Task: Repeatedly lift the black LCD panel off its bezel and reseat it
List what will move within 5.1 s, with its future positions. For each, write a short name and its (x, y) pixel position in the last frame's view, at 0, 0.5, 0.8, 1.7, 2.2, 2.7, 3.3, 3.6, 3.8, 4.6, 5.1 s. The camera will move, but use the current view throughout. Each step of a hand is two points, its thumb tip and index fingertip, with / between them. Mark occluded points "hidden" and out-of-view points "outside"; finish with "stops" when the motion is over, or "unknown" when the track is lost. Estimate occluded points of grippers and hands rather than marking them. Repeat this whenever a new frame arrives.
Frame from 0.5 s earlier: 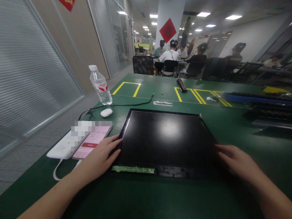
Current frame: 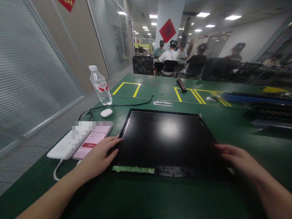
black LCD panel: (169, 137) (169, 137) (169, 137) (168, 138) (168, 138) (168, 137) (167, 136) (168, 136) (168, 134) (169, 132) (172, 125)
left hand: (119, 149)/(124, 141) (119, 148)/(124, 138) (118, 146)/(124, 138) (118, 143)/(119, 135) (123, 146)/(122, 133) (122, 150)/(123, 133) (121, 149)/(123, 131) (123, 150)/(123, 131) (124, 152)/(123, 132) (125, 154)/(122, 131) (124, 150)/(123, 127)

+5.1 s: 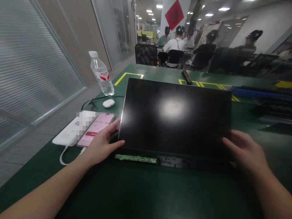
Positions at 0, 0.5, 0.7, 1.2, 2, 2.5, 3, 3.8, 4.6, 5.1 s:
black LCD panel: (176, 117) (177, 117) (176, 118) (174, 119) (174, 121) (175, 120) (178, 116) (176, 119) (174, 123) (172, 127)
left hand: (127, 140)/(125, 118) (125, 139)/(123, 120) (126, 140)/(123, 122) (125, 141)/(122, 123) (126, 141)/(124, 122) (126, 140)/(124, 121) (125, 139)/(123, 119) (127, 140)/(126, 121) (126, 140)/(126, 122) (127, 140)/(127, 123)
right hand: (221, 137)/(227, 134) (224, 138)/(230, 133) (223, 138)/(228, 133) (221, 140)/(226, 134) (221, 141)/(225, 135) (221, 140)/(227, 135) (225, 140)/(231, 134) (222, 141)/(229, 135) (220, 140)/(224, 135) (216, 138)/(218, 135)

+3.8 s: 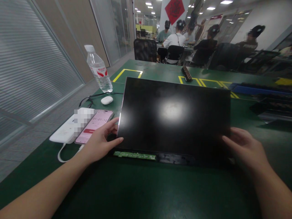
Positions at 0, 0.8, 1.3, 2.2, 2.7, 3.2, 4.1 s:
black LCD panel: (175, 116) (173, 120) (170, 124) (169, 126) stops
left hand: (125, 137)/(124, 118) (125, 137)/(125, 119) (126, 137)/(126, 121) (125, 137)/(126, 121) (125, 136)/(127, 122) (124, 135)/(127, 121) (127, 138)/(128, 124)
right hand: (221, 137)/(227, 131) (219, 136)/(223, 132) (214, 135)/(216, 132) (213, 136)/(214, 133) (213, 136)/(213, 133) stops

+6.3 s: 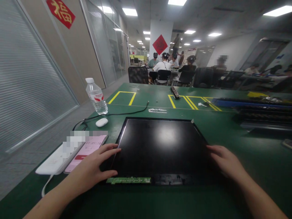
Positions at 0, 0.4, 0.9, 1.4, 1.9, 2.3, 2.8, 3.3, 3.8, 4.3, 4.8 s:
black LCD panel: (162, 145) (162, 145) (162, 145) (163, 145) (163, 144) (162, 144) (161, 142) (160, 142) (161, 138) (166, 146) (202, 143)
left hand: (115, 170)/(121, 151) (117, 169)/(122, 151) (114, 158)/(122, 148) (114, 155)/(120, 141) (116, 152)/(116, 141) (121, 157)/(121, 143) (119, 157)/(120, 138) (116, 157)/(117, 137) (112, 156)/(114, 133) (101, 148)/(109, 135) (122, 174)/(129, 155)
right hand: (211, 152)/(205, 148) (212, 153)/(205, 148) (211, 152)/(206, 146) (211, 151)/(207, 146) (210, 150)/(207, 147) (209, 151)/(206, 147) (209, 151)/(205, 144) (207, 147)/(206, 141) (213, 145)/(210, 143) unknown

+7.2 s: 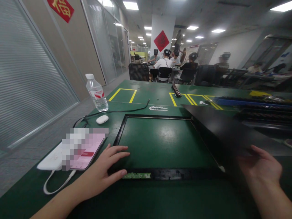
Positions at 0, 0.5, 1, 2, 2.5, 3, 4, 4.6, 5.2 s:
black LCD panel: (224, 134) (199, 131) (172, 146) (154, 134) (154, 135) (155, 137) (158, 138) stops
left hand: (124, 168)/(131, 154) (110, 147)/(116, 137) (111, 155)/(120, 139) (106, 145)/(107, 129) (107, 145)/(105, 128) (112, 146)/(110, 130) (118, 150)/(119, 136) (121, 149)/(121, 137) (121, 149)/(122, 137)
right hand: (248, 147)/(256, 144) (246, 147)/(244, 144) (227, 150)/(225, 147) (222, 141)/(213, 137) (223, 140)/(210, 138) (222, 140)/(212, 139) (212, 142)/(208, 140) (206, 146)/(207, 141) (207, 146)/(207, 142)

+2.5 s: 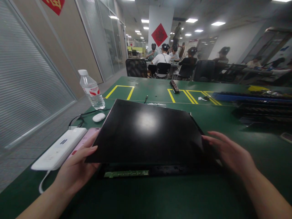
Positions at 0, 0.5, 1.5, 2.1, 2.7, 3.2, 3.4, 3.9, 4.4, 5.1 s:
black LCD panel: (152, 132) (153, 134) (157, 135) (157, 135) (157, 135) (157, 135) (157, 135) (158, 135) (157, 135) (160, 138)
left hand: (103, 144)/(101, 126) (109, 144)/(107, 128) (115, 148)/(116, 133) (118, 147)/(118, 135) (118, 147)/(119, 134) (117, 148)/(116, 134) (118, 148)/(116, 133) (118, 148)/(117, 134) (117, 146)/(116, 134) (118, 148)/(118, 141)
right hand: (221, 135)/(209, 134) (220, 136)/(210, 134) (210, 137)/(207, 136) (205, 141)/(205, 137) (205, 142)/(205, 138) (206, 141)/(205, 139) (206, 141)/(204, 140) (204, 137)/(203, 137) (205, 141)/(203, 138) (206, 141)/(204, 138)

